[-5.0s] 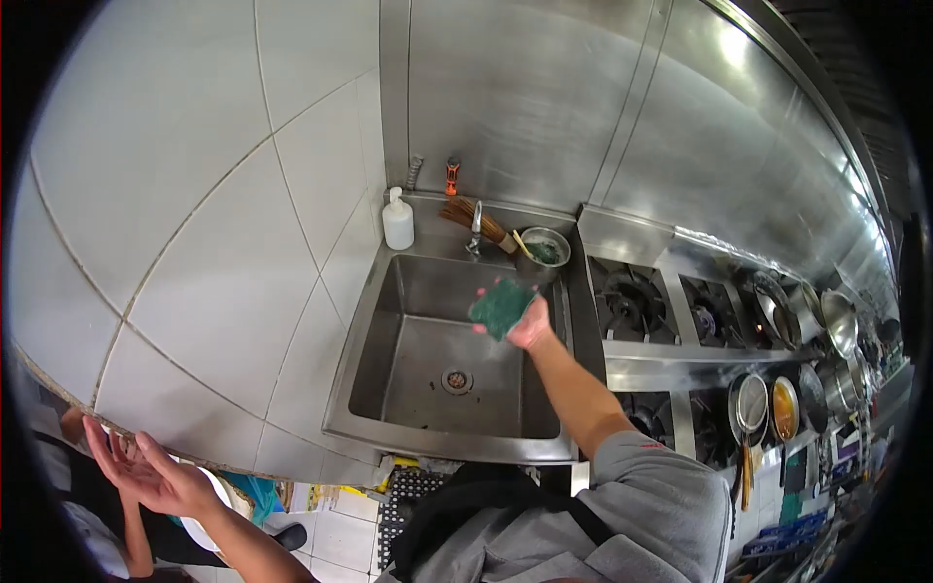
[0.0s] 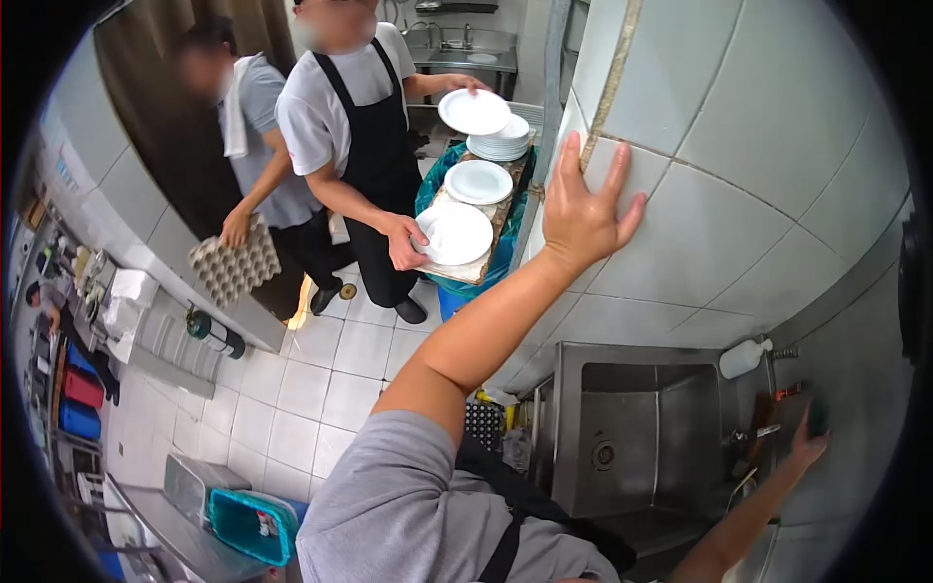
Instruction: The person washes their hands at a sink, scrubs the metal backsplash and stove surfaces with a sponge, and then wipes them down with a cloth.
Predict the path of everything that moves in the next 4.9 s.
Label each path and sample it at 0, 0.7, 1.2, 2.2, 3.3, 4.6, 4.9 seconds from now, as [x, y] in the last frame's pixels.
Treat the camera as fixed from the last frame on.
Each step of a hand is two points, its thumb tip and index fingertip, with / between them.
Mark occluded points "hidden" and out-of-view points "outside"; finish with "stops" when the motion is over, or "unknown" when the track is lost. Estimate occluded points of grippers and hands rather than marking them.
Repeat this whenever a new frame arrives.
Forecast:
green scouring pad: [816, 418] [612, 539] outside outside [743, 503] hidden hidden
left hand: [638, 197]/[625, 145] [633, 229]/[638, 190] [614, 226]/[620, 192] [345, 485]/[343, 478] [419, 433]/[416, 425] outside/[660, 582] outside/[659, 580]
right hand: [829, 422]/[826, 407] [625, 578]/[643, 542] outside outside [748, 514]/[758, 502] unknown

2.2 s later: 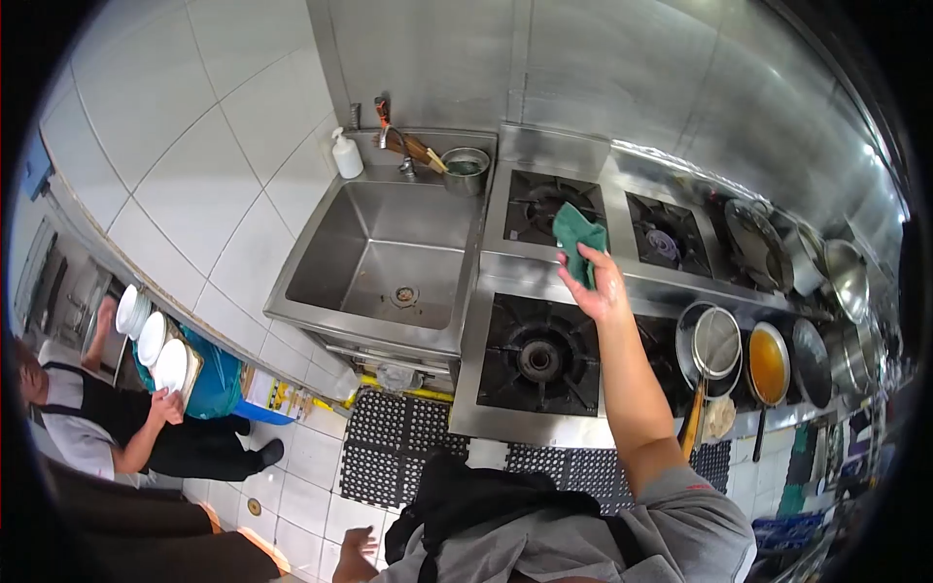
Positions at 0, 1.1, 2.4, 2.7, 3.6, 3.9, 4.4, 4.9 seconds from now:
green scouring pad: [579, 239] [455, 159] [576, 23] outside [608, 60] [613, 73] [619, 93] [666, 120]
left hand: [370, 527]/[370, 530] [329, 452]/[326, 454] [486, 241]/[473, 230] [487, 242]/[475, 232] [492, 236]/[483, 239] [486, 239]/[478, 250] stops
right hand: [586, 243]/[579, 233] [465, 154]/[461, 145] [581, 32]/[580, 22] outside [612, 74]/[607, 58] [715, 73]/[729, 68] [622, 110]/[620, 95] [650, 119]/[667, 118]

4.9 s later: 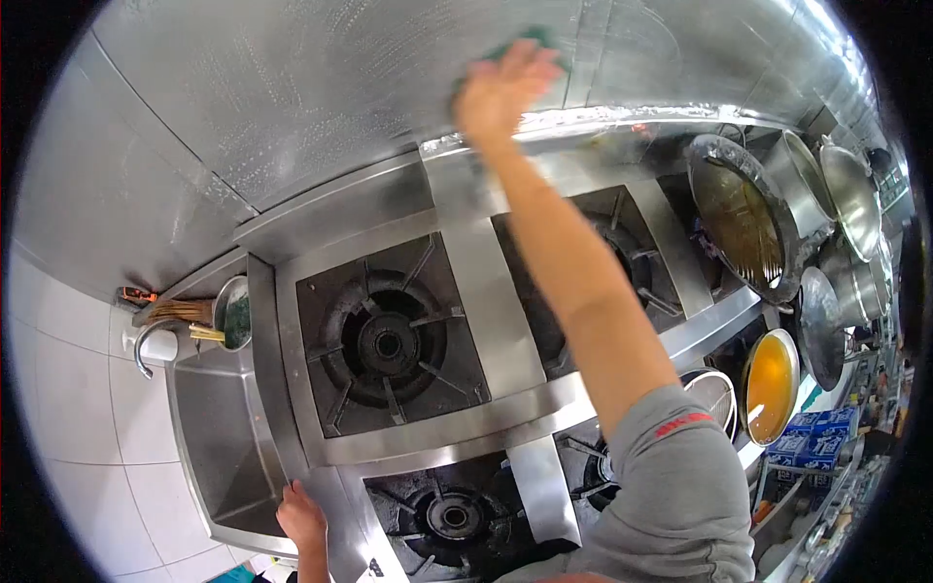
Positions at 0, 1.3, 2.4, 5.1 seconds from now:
green scouring pad: [525, 55] outside hidden hidden
right hand: [484, 70]/[526, 48] outside unknown

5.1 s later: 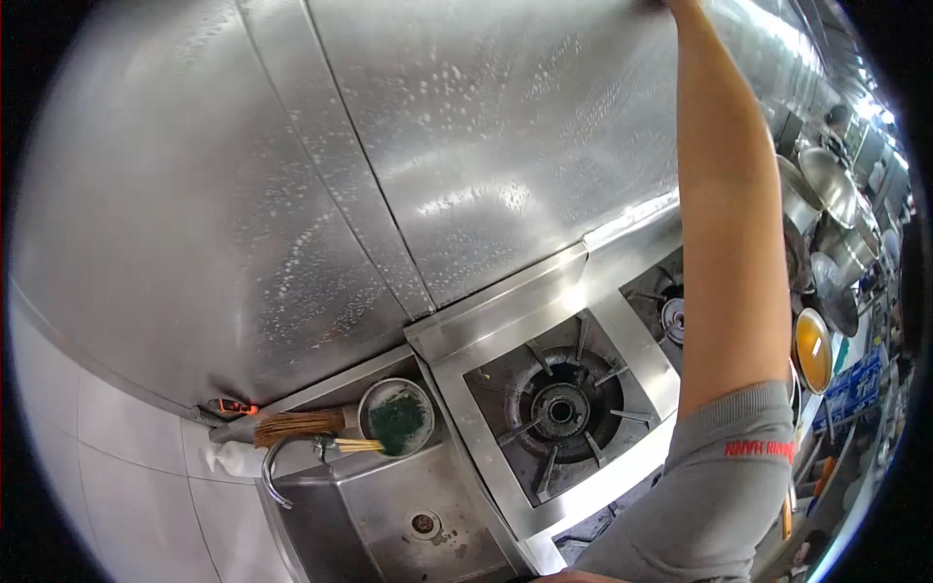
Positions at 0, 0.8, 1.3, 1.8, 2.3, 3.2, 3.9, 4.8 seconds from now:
green scouring pad: hidden [260, 200] [338, 338] [398, 418] stops

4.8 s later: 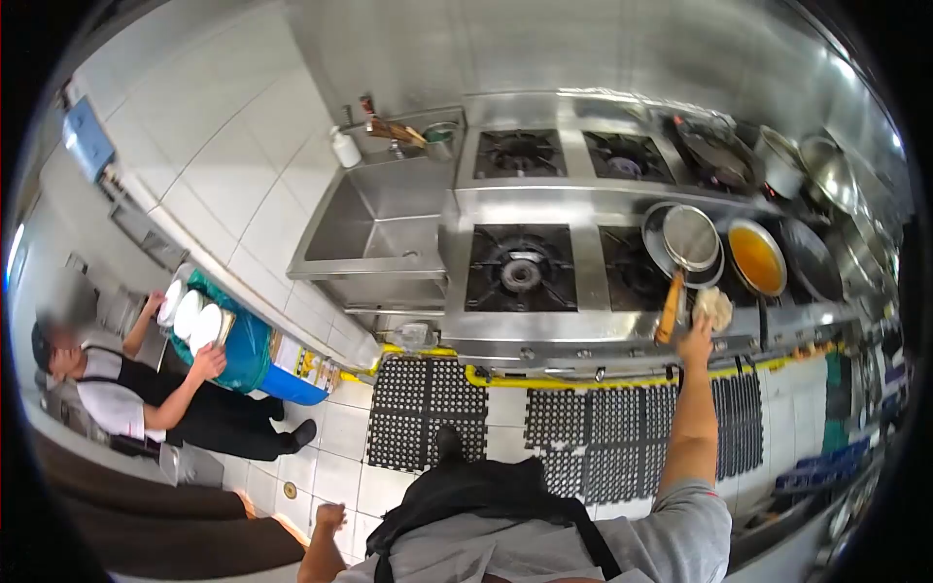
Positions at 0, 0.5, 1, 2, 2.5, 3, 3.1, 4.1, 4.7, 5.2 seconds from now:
beige cloth: [711, 308] [686, 325] [489, 460] [455, 436] [377, 387] [343, 353] [337, 344] [347, 326] [312, 311] [323, 345]
left hand: [346, 505]/[347, 512] [365, 494]/[365, 502] [492, 448]/[503, 435] [422, 446]/[426, 417] [347, 392]/[348, 382] [301, 363]/[298, 359] [293, 347]/[289, 343] [301, 313]/[303, 318] [241, 301]/[260, 296] [266, 331]/[287, 328]
right hand: [681, 336]/[703, 310] [653, 349]/[654, 350] [511, 441]/[509, 436] [450, 416]/[455, 420] [363, 392]/[370, 382] [339, 333]/[345, 333] [331, 323]/[338, 323] [330, 310]/[333, 307] [343, 263]/[334, 269] [341, 324]/[342, 319]

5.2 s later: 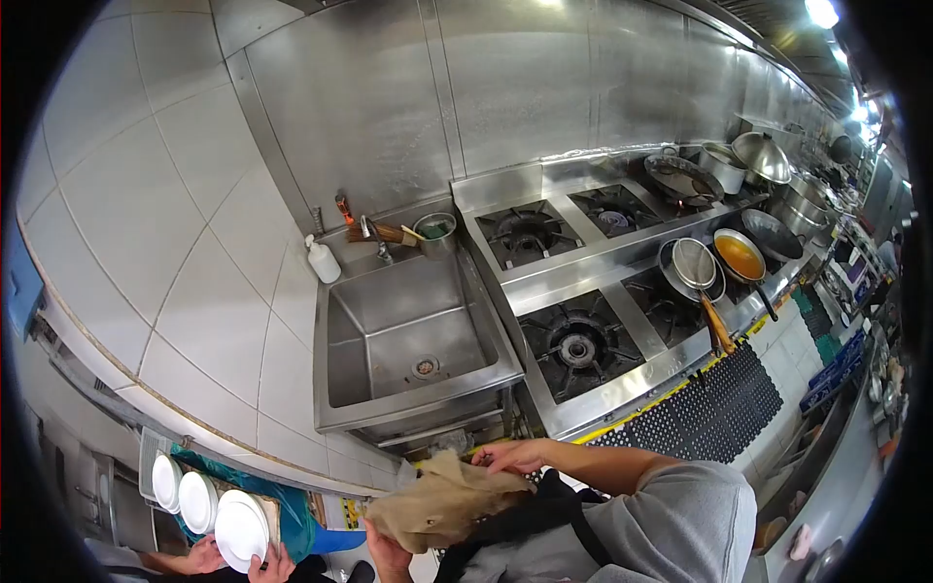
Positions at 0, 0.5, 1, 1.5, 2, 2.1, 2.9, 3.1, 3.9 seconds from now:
beige cloth: [445, 501] [444, 516] [458, 518] [455, 532] [397, 466] [381, 421] [398, 31] [376, 49] [351, 72]
left hand: [375, 518]/[395, 503] [398, 526]/[397, 517] [400, 542]/[393, 542] [417, 559]/[411, 557] [400, 469]/[395, 459] [400, 442]/[392, 427] [154, 308]/[146, 284] [175, 297]/[167, 273] [178, 272]/[162, 252]
right hand: [488, 473]/[471, 466] [498, 486]/[486, 477] [500, 464]/[498, 465] [489, 485]/[495, 481] [419, 459]/[424, 469] [415, 399]/[412, 432] [389, 13]/[396, 10] [360, 57]/[367, 39] [327, 75]/[330, 57]

